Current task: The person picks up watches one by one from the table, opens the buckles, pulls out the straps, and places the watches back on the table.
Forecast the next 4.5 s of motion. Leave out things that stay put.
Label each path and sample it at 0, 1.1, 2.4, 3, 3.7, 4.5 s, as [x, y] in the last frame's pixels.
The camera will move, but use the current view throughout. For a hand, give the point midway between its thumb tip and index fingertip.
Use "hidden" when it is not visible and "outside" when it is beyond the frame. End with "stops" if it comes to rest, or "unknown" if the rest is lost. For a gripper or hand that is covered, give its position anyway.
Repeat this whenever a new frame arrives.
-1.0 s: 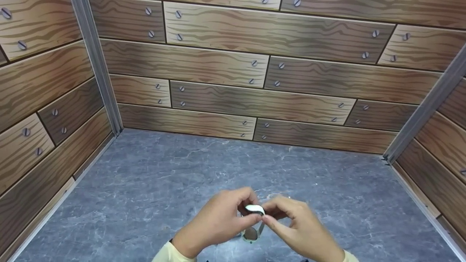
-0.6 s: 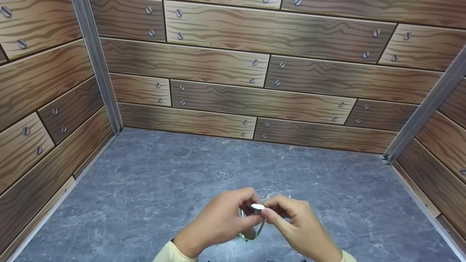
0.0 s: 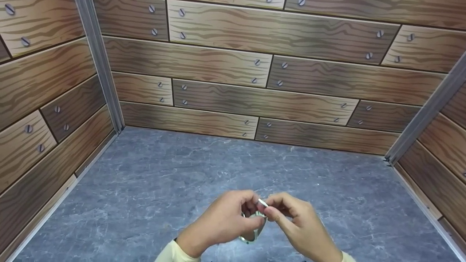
pale green wristwatch with round dark face: [254, 224] [267, 216] [270, 221] [269, 226] [273, 236] [265, 227]
left hand: [270, 217] [275, 220] [274, 206] [284, 213] [277, 221] [264, 210]
right hand: [270, 209] [279, 208] [277, 209] [281, 212] [281, 216] [273, 219]

